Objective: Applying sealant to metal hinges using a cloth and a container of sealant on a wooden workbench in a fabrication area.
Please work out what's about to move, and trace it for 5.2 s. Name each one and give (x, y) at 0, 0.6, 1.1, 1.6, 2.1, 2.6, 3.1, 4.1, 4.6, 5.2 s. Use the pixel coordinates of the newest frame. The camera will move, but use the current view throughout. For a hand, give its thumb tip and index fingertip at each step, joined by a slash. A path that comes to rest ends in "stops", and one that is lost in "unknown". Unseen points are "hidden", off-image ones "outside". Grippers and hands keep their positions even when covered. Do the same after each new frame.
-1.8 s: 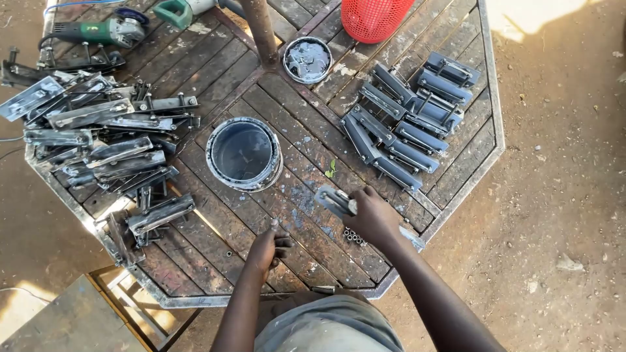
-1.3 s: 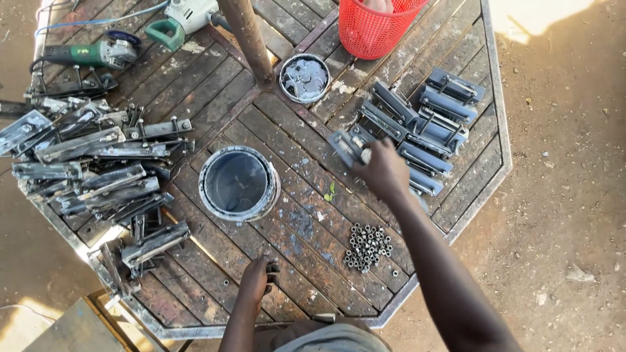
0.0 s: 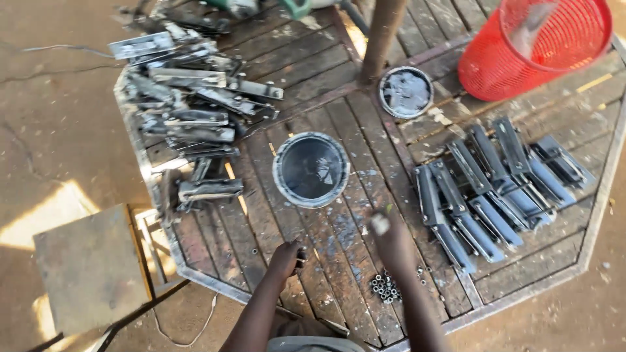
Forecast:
metal hinge bracket with two holes: (210, 190) (208, 220) (226, 228) (234, 262) (227, 255) (242, 252) (229, 259) (245, 277) (228, 231) (216, 226)
paintbrush with grey coated bristles: hidden hidden hidden (258, 323) (249, 312) (240, 303) (246, 305) (261, 309) (299, 307) (303, 223)
white cloth: (379, 224) (277, 262) (251, 270) (257, 258) (254, 262) (250, 271) (301, 279) (298, 256) (354, 279) (332, 224)
left hand: (301, 241)/(305, 252) (227, 234)/(230, 211) (242, 244)/(226, 236) (232, 245)/(240, 239) (217, 240)/(228, 239) (247, 255)/(249, 256) (220, 251)/(224, 248) (236, 281)/(243, 284) (226, 269)/(222, 263) (205, 244)/(211, 243)
right hand: (371, 227)/(374, 215) (263, 271)/(267, 258) (235, 273)/(241, 265) (233, 260)/(246, 248) (236, 268)/(245, 257) (223, 283)/(249, 269) (288, 287)/(299, 273) (281, 251)/(285, 261) (336, 270)/(326, 266) (309, 228)/(318, 234)

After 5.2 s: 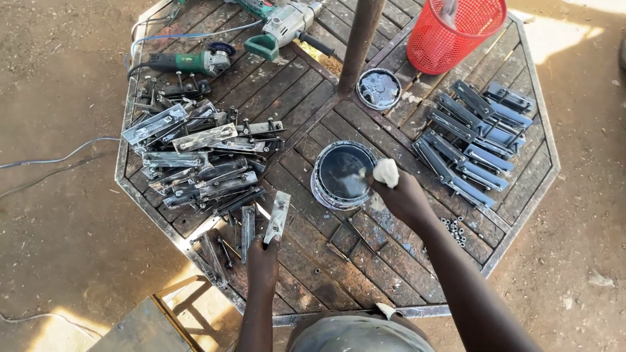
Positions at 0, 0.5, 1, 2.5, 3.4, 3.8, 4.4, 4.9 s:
metal hinge bracket with two holes: (278, 217) (284, 214) (290, 210) (313, 211) (327, 197) (341, 196) (356, 197) (346, 200)
paintbrush with grey coated bristles: (360, 182) (355, 177) (349, 173) (338, 201) (381, 174) (400, 168) (395, 183) (386, 181)
white cloth: (386, 173) (339, 161) (379, 153) (380, 175) (435, 159) (452, 149) (442, 145) (428, 147)
left hand: (276, 235)/(277, 235) (279, 234)/(282, 234) (281, 230)/(283, 229) (291, 222)/(298, 228) (294, 213)/(300, 212) (310, 216)/(315, 222) (333, 216)/(343, 224) (327, 220)/(332, 219)
right hand: (369, 183)/(375, 187) (338, 169)/(345, 167) (369, 158)/(367, 169) (351, 185)/(350, 181) (405, 159)/(409, 160) (423, 152)/(427, 152) (412, 159)/(411, 156) (406, 164)/(403, 156)

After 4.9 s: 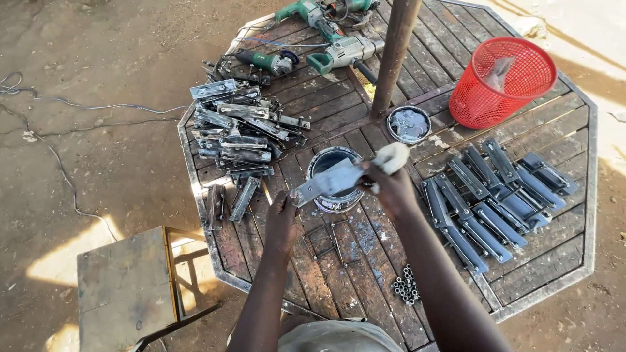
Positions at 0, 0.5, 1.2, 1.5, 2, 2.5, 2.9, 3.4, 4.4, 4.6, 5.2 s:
metal hinge bracket with two holes: (316, 188) (324, 186) (329, 198) (327, 191) (326, 181) (327, 174) (325, 174) (335, 187) (339, 198) (343, 199) (346, 188)
paintbrush with grey coated bristles: (345, 175) (344, 189) (353, 205) (377, 178) (354, 216) (341, 218) (342, 223) (364, 197) (395, 179) (411, 164) (353, 227)
white cloth: (391, 158) (359, 211) (405, 189) (425, 200) (417, 207) (387, 259) (396, 255) (427, 200) (472, 185) (488, 181) (414, 206)
left hand: (292, 196)/(298, 199) (299, 199)/(304, 205) (303, 212)/(306, 217) (306, 207)/(309, 216) (308, 204)/(306, 209) (305, 202)/(308, 205) (303, 198)/(304, 201) (306, 209)/(309, 213) (311, 216)/(315, 220) (312, 217)/(316, 220) (318, 201)/(320, 209)
right hand: (364, 164)/(370, 162) (340, 205)/(341, 193) (377, 196)/(371, 188) (390, 192)/(398, 179) (377, 210)/(376, 201) (355, 247)/(360, 228) (353, 248)/(359, 232) (380, 202)/(380, 193) (425, 178)/(435, 164) (444, 168)/(448, 159) (374, 217)/(376, 207)

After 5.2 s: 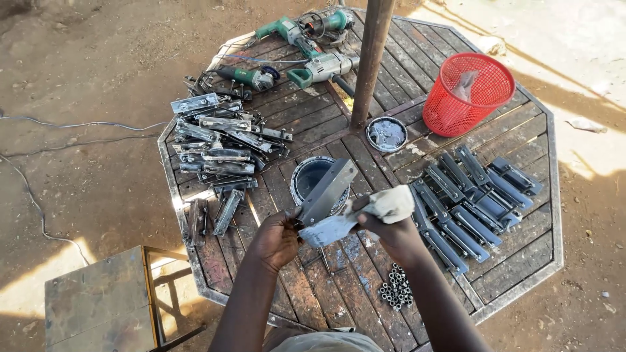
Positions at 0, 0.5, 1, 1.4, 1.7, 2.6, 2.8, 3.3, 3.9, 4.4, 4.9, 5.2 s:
metal hinge bracket with two holes: (327, 192) (327, 189) (324, 186) (307, 181) (314, 178) (309, 167) (319, 175) (310, 176) (305, 200) (301, 213) (290, 220) (293, 243)
paintbrush with grey coated bristles: (335, 228) (343, 214) (348, 181) (328, 226) (340, 196) (354, 186) (346, 195) (314, 233) (372, 172) (341, 189) (362, 234) hidden
white cloth: (391, 204) (409, 196) (381, 226) (395, 223) (385, 212) (419, 202) (414, 186) (370, 272) (433, 181) (395, 174) (402, 218) (340, 249)
left hand: (300, 206)/(303, 214) (298, 207)/(301, 214) (297, 209)/(299, 217) (286, 207)/(287, 215) (292, 214)/(295, 216) (288, 197)/(290, 211) (292, 199)/(293, 214) (287, 209)/(292, 210) (283, 219)/(292, 220) (279, 220)/(288, 232) (272, 239)/(278, 244) (278, 248)/(275, 255)
right hand: (355, 217)/(356, 208) (365, 203)/(367, 192) (361, 205)/(366, 199) (354, 224)/(354, 212) (366, 207)/(360, 203) (390, 189)/(392, 185) (367, 195)/(369, 181) (334, 261)/(331, 245) (397, 175)/(400, 166) (364, 179)/(366, 172) (379, 220)/(382, 222) (339, 252)/(336, 244)

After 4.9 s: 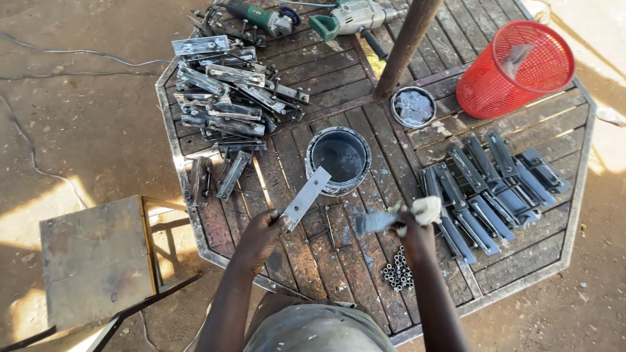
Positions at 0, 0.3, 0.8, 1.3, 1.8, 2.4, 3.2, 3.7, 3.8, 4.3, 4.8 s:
metal hinge bracket with two holes: (305, 198) (305, 221) (312, 214) (318, 214) (288, 220) (261, 190) (278, 190) (323, 175) (328, 169) (334, 162) (326, 154)
paintbrush with grey coated bristles: (379, 221) hidden hidden hidden (357, 210) (353, 190) (349, 165) (342, 180) (339, 177) (357, 162) (383, 144)
white cloth: (425, 210) (353, 233) (324, 238) (318, 250) (389, 182) (338, 141) (391, 150) (397, 156) (391, 151) (412, 138) (437, 131)
left hand: (285, 217)/(290, 223) (288, 225)/(284, 231) (308, 231)/(311, 231) (315, 218)/(310, 239) (268, 229)/(267, 248) (245, 206)/(251, 214) (257, 202)/(262, 217) (298, 184)/(307, 194) (304, 178)/(312, 192) (309, 171)/(317, 179) (293, 165)/(300, 173)
right hand: (401, 209)/(402, 210) (353, 236)/(350, 228) (322, 233)/(325, 230) (313, 234)/(320, 236) (367, 192)/(364, 190) (330, 150)/(340, 147) (362, 160)/(362, 158) (365, 164)/(368, 162) (360, 161)/(363, 159) (381, 147)/(383, 144) (410, 138)/(412, 139)

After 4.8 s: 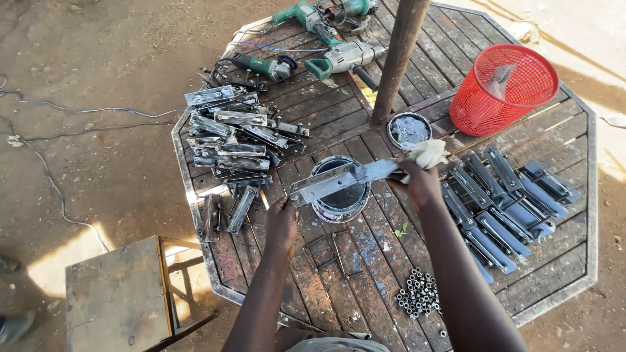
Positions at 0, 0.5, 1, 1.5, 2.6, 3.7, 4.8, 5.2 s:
metal hinge bracket with two holes: (324, 185) (327, 182) (327, 182) (318, 182) (327, 183) (325, 172) (330, 171) (336, 176)
paintbrush with grey coated bristles: (378, 171) (369, 176) (353, 179) (372, 166) (333, 179) (372, 154) (414, 159) (378, 159)
white cloth: (427, 154) (424, 160) (408, 158) (429, 181) (399, 186) (412, 175) (482, 147) (443, 140)
right hand: (402, 163)/(405, 164) (391, 165)/(395, 164) (374, 168)/(378, 166) (390, 174)/(392, 161) (350, 186)/(353, 173) (376, 159)/(387, 156) (442, 145)/(446, 143) (406, 149)/(409, 153)

